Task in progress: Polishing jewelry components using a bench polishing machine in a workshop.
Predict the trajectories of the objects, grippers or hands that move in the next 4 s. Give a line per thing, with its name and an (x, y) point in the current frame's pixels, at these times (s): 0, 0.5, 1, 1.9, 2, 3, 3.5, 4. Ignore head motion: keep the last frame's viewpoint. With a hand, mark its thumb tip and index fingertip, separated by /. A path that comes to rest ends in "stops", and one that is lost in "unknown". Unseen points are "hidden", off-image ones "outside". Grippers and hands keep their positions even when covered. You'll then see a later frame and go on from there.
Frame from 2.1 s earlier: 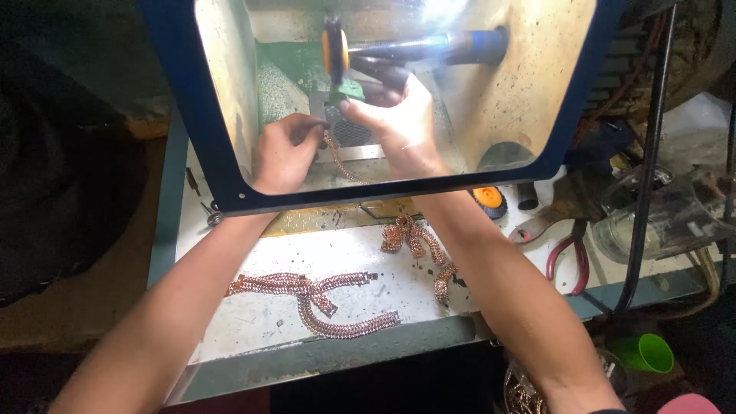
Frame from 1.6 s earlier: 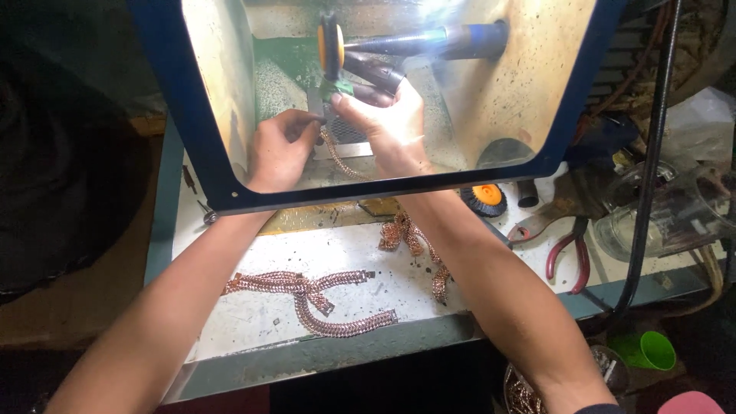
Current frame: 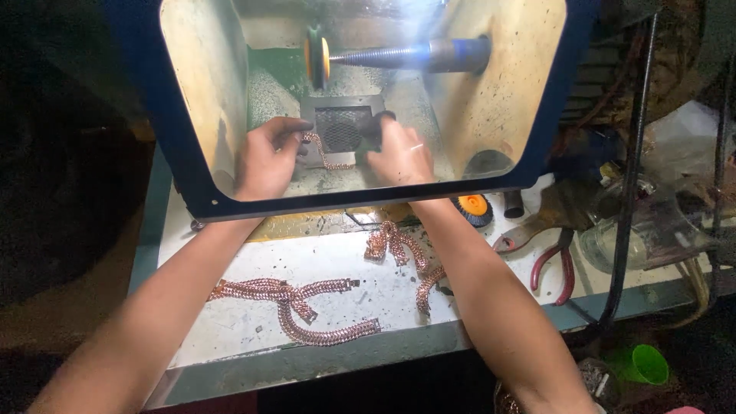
rose-gold chain bracelet: (322, 155) (331, 143) (321, 137) (330, 133) (330, 134) (324, 108) (325, 103) (326, 102)
left hand: (297, 138)/(310, 126) (320, 135)/(313, 119) (310, 106)/(307, 97) (317, 96)/(316, 83) (317, 95)/(316, 83) (314, 89)/(313, 81) stops
right hand: (370, 154)/(374, 134) (324, 141)/(323, 120) (315, 149)/(315, 141) (321, 100)/(320, 104) (322, 100)/(321, 104) (320, 109)/(318, 102) (322, 107)/(318, 104) (326, 107)/(322, 98)

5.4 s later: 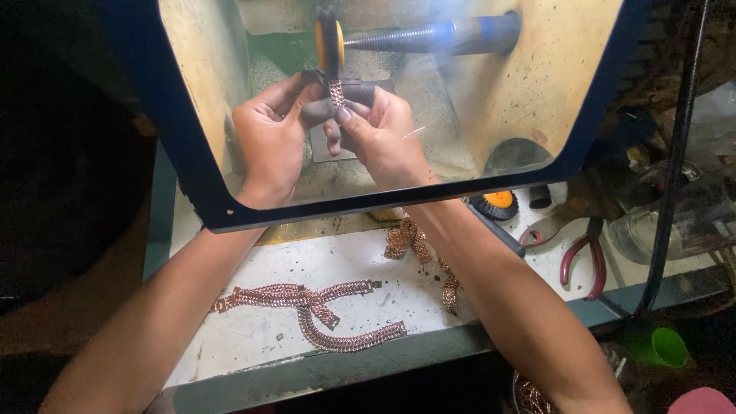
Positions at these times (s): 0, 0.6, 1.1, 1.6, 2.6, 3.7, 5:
rose-gold chain bracelet: (336, 95) (338, 93) (334, 89) (332, 86) (333, 87) (335, 87) (325, 112)
left hand: (327, 84)/(329, 73) (318, 85)/(316, 68) (317, 85)/(309, 68) (317, 87)/(316, 71) (319, 90)/(315, 72) (319, 96)/(314, 75) (320, 125)/(315, 90)
right hand: (335, 111)/(327, 94) (336, 102)/(332, 99) (331, 94)/(318, 103) (329, 87)/(340, 113) (331, 93)/(332, 104) (333, 98)/(326, 104) (384, 165)/(381, 134)

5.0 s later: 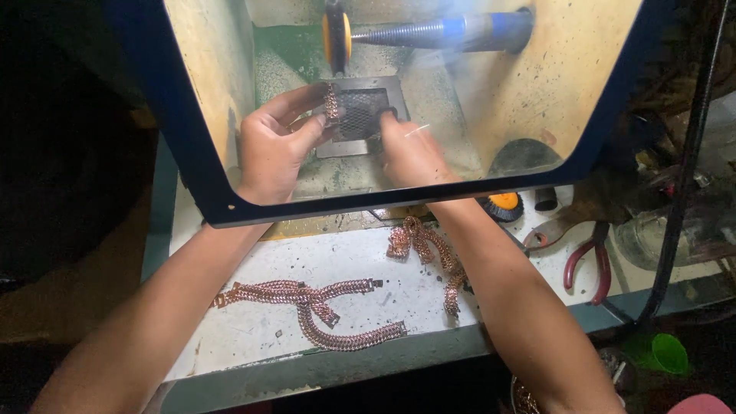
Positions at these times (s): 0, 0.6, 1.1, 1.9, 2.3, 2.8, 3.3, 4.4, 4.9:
rose-gold chain bracelet: (331, 107) (325, 108) (324, 111) (325, 122) (328, 107) (341, 113) (352, 121) stops
green polishing compound block: hidden (356, 96) (341, 84) (355, 80) (367, 162) hidden hidden hidden hidden
left hand: (325, 120)/(322, 84) (331, 123)/(321, 87) (336, 115)/(315, 107) (323, 115)/(323, 99) (325, 110)/(312, 87) (338, 102)/(336, 87) (333, 86)/(325, 60) (339, 88)/(317, 67) (337, 86)/(315, 66)
right hand: (389, 162)/(387, 131) (353, 107)/(374, 74) (341, 93)/(366, 58) (350, 90)/(373, 51) (363, 167)/(376, 126) (337, 128)/(331, 122) (341, 84)/(340, 96) (342, 85)/(345, 96) (341, 86)/(339, 93)

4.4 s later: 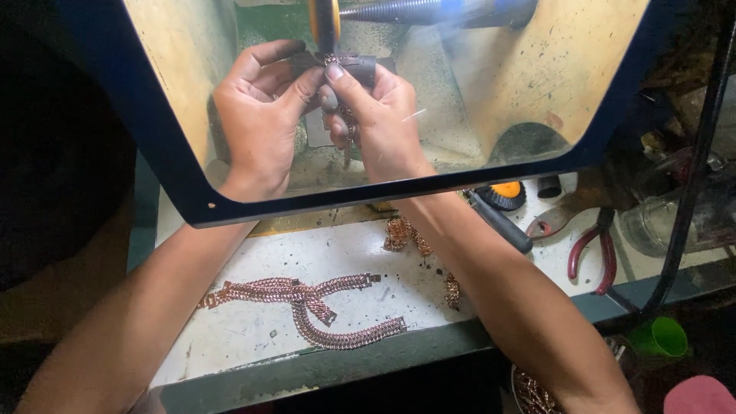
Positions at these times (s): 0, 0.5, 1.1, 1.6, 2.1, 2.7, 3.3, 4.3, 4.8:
rose-gold chain bracelet: (344, 106) (341, 104) (332, 76) (332, 65) (334, 70) (334, 73) (335, 72) (333, 65) (332, 65)
right hand: (329, 67)/(333, 79) (328, 68)/(327, 76) (332, 84)/(327, 81) (330, 65)/(335, 76) (330, 81)/(325, 70) (330, 80)/(326, 71) (332, 82)/(325, 67) (330, 76)/(322, 73) (328, 77)/(320, 72)

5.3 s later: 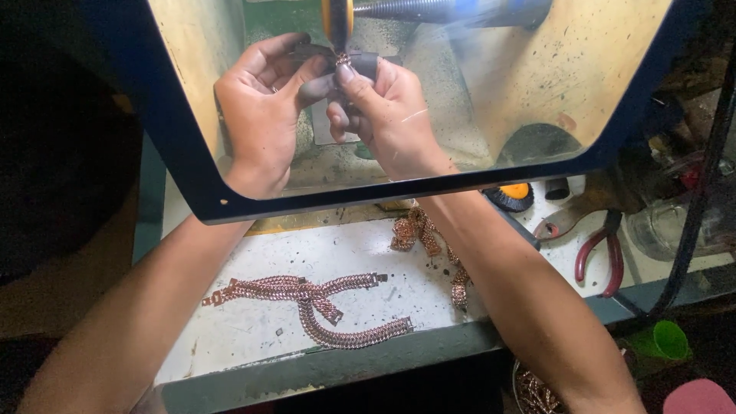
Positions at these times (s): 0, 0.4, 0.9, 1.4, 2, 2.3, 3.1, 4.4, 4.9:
left hand: (328, 59)/(307, 35) (327, 59)/(308, 38) (327, 60)/(307, 37) (324, 58)/(306, 38) (323, 58)/(303, 36) (325, 60)/(303, 38) (323, 81)/(300, 54) (328, 60)/(305, 35) (317, 66)/(296, 42)
right hand: (340, 72)/(331, 76) (337, 82)/(328, 73) (336, 75)/(330, 70) (337, 70)/(329, 75) (334, 68)/(328, 75) (337, 73)/(334, 73) (338, 95)/(330, 88) (341, 63)/(350, 91) (330, 71)/(335, 88)

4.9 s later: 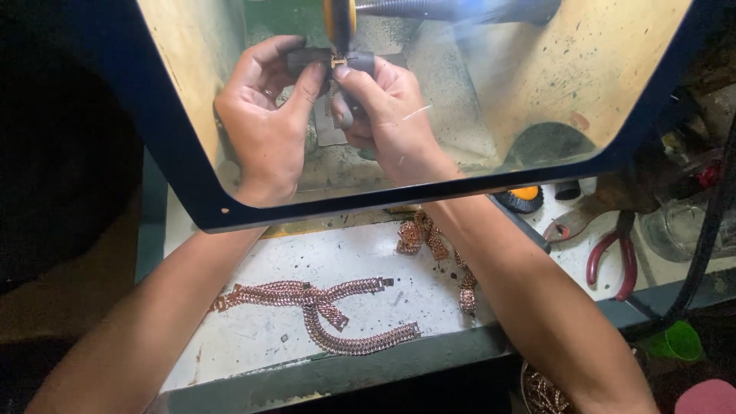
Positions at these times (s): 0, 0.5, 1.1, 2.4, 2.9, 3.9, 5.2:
rose-gold chain bracelet: (338, 64) (346, 58) (334, 66) (337, 83) (342, 98) (353, 72) (351, 60)
left hand: (325, 64)/(302, 39) (332, 63)/(311, 38) (318, 75)/(298, 51) (343, 97)/(326, 77) (335, 82)/(334, 53) (336, 48)/(332, 41) (331, 53)/(337, 38)
right hand: (337, 68)/(343, 86) (346, 69)/(349, 72) (335, 79)/(333, 85) (366, 84)/(361, 88) (340, 117)/(332, 97) (348, 67)/(341, 69) (347, 63)/(340, 62)

